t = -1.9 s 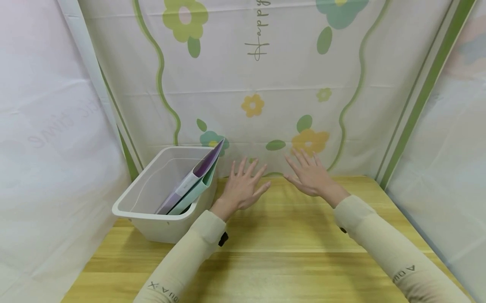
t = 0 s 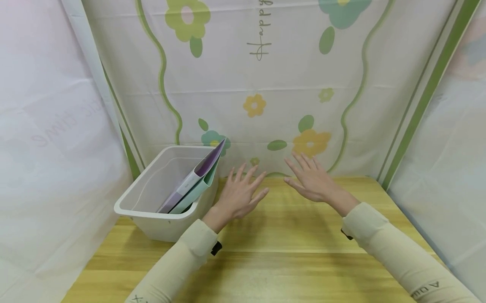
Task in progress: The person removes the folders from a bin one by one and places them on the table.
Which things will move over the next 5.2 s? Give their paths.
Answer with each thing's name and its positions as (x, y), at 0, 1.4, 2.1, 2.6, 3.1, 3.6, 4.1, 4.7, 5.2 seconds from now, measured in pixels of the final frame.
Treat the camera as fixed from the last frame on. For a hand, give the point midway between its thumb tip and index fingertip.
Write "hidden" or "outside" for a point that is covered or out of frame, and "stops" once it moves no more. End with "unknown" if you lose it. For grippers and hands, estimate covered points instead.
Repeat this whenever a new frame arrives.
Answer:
left hand: (267, 182) (263, 192) (261, 200) (259, 206) (257, 210) (253, 216) (247, 220) (236, 227) (227, 227)

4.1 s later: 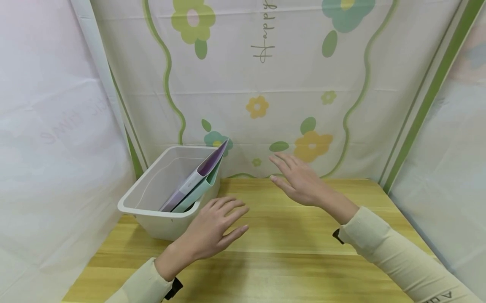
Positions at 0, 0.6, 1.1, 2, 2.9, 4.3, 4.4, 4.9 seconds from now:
left hand: (248, 220) (238, 227) (228, 226) (207, 216) (188, 207) (169, 214) stops
right hand: (271, 168) (267, 168) (263, 169) (252, 171) (242, 172) (228, 171) (226, 172) (216, 172)

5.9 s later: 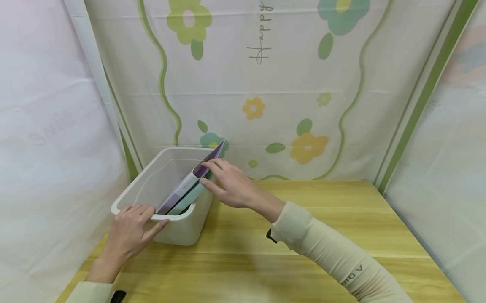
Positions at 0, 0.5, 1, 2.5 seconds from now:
purple folder: (191, 178) (191, 178) (189, 179) (181, 176)
right hand: (200, 173) (198, 179) (199, 178) (188, 167)

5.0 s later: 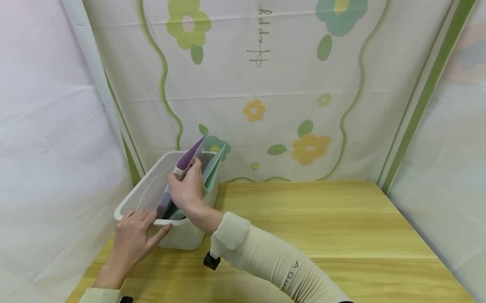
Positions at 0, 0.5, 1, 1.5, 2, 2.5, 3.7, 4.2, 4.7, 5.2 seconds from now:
purple folder: (179, 174) (178, 174) (178, 175) (171, 172) (174, 168) (176, 164) (186, 152) (191, 143) (200, 142) (205, 139)
right hand: (179, 165) (177, 170) (175, 170) (167, 173) (172, 169) (177, 164) (202, 146) (210, 141) (224, 138) (233, 132)

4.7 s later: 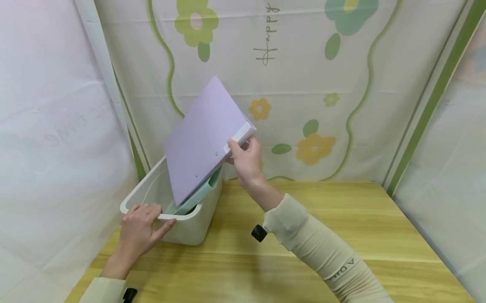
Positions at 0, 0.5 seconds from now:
right hand: (229, 136) (238, 131)

